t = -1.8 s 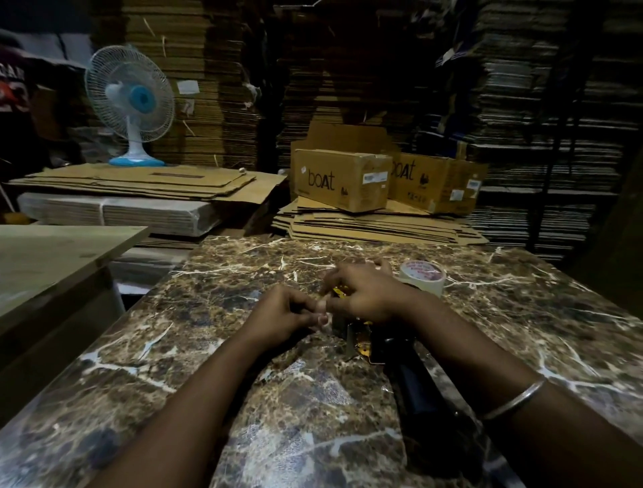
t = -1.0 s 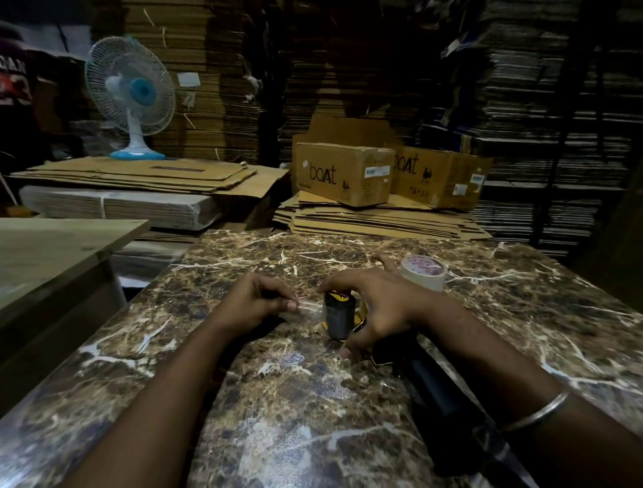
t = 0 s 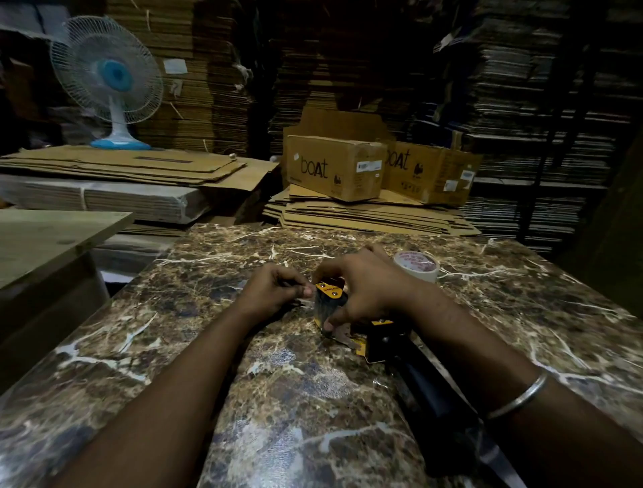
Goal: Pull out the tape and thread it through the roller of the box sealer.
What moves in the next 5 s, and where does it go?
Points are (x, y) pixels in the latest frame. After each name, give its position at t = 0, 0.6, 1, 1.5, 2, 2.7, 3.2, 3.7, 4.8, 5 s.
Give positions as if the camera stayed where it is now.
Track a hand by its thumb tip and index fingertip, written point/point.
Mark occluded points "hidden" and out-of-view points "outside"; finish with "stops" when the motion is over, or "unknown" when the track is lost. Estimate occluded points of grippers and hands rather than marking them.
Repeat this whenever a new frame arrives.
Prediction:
yellow and black tape dispenser with clear tape roll: (370, 328) (364, 329) (367, 323) (373, 294) (379, 287) (372, 287) (373, 279) (378, 284) (384, 289) (385, 292)
left hand: (311, 292)/(313, 291) (291, 302)/(286, 291) (288, 284)/(272, 287) (279, 270)/(272, 300) (302, 311)/(302, 321) (311, 320)/(319, 309) (297, 333)/(320, 338) (304, 328)/(319, 325) (302, 321)/(302, 347) (318, 308)/(328, 305)
right hand: (318, 328)/(312, 280) (310, 305)/(320, 281) (311, 303)/(322, 279) (330, 308)/(328, 290) (330, 293)/(332, 287) (323, 290)/(327, 287) (322, 296)/(329, 280) (325, 278)/(329, 271) (326, 282)/(334, 268) (326, 283)/(336, 270)

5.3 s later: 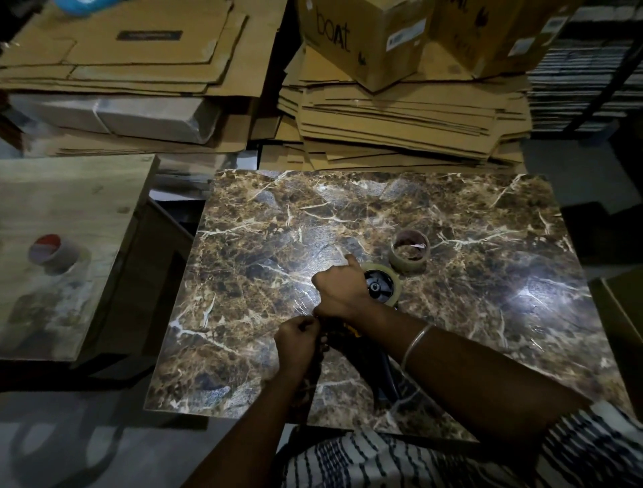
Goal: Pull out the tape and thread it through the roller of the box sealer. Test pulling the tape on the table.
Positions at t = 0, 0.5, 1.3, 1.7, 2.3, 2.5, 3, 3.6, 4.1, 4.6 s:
yellow and black tape dispenser with clear tape roll: (362, 312) (362, 312) (354, 316) (363, 315) (352, 310) (330, 300) (309, 289) (314, 289) (304, 292) (318, 310)
left hand: (319, 323)/(325, 329) (323, 314)/(329, 330) (320, 329)/(322, 338) (308, 326)/(317, 331) (304, 317)/(309, 321) (293, 306)/(292, 305) (270, 266)/(275, 269) (281, 264)/(282, 268) (283, 295)/(289, 292) (285, 296)/(292, 276)
right hand: (325, 299)/(330, 294) (329, 300)/(331, 295) (356, 295)/(354, 288) (380, 314)/(380, 344) (368, 311)/(356, 355) (341, 303)/(338, 342) (315, 294)/(323, 327) (332, 297)/(333, 333) (321, 290)/(310, 306) (341, 311)/(325, 335)

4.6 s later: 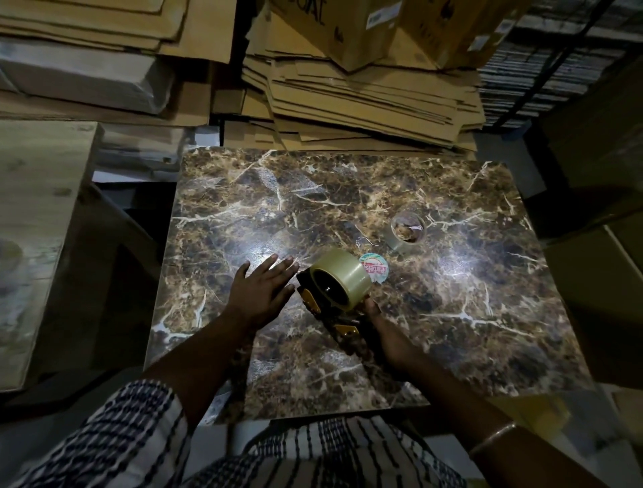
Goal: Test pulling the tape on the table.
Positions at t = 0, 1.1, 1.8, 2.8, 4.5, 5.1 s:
yellow and black tape dispenser with clear tape roll: (336, 297) (336, 308) (347, 317) (340, 311) (377, 311) (408, 308)
left hand: (291, 285)/(294, 264) (297, 297)/(302, 282) (304, 292)/(305, 279) (314, 300)/(306, 275) stops
right hand: (365, 295)/(342, 321) (371, 311)/(358, 338) (377, 327)/(373, 363) (363, 306)/(373, 347) (408, 320)/(406, 338) (427, 324)/(412, 350)

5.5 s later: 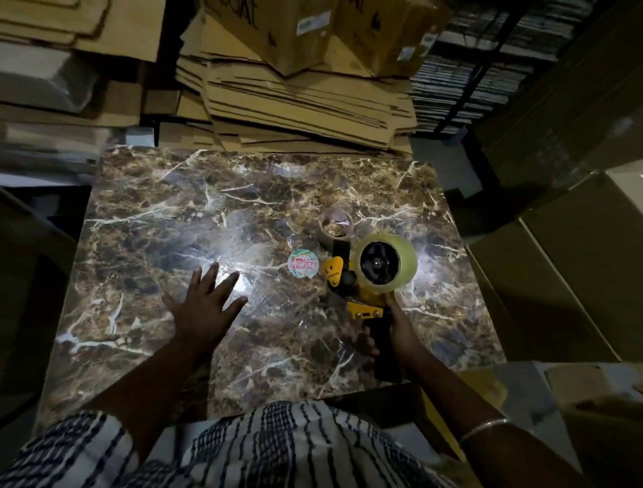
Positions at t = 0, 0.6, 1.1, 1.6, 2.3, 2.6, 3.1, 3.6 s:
yellow and black tape dispenser with clear tape roll: (370, 288) (390, 290) (386, 287) (393, 283) (392, 281) stops
left hand: (243, 299)/(233, 273) (246, 304)/(234, 284) (267, 315)/(248, 302) (371, 291)/(362, 296) (355, 293)/(351, 299) (348, 297)/(345, 295) (353, 275)/(342, 289) (338, 261)/(331, 256)
right hand: (382, 294)/(364, 334) (402, 291)/(387, 314) (399, 291)/(390, 306) (407, 283)/(409, 290) (381, 294)/(390, 282) (380, 294)/(387, 282) (380, 295)/(386, 287) (379, 299)/(386, 289)

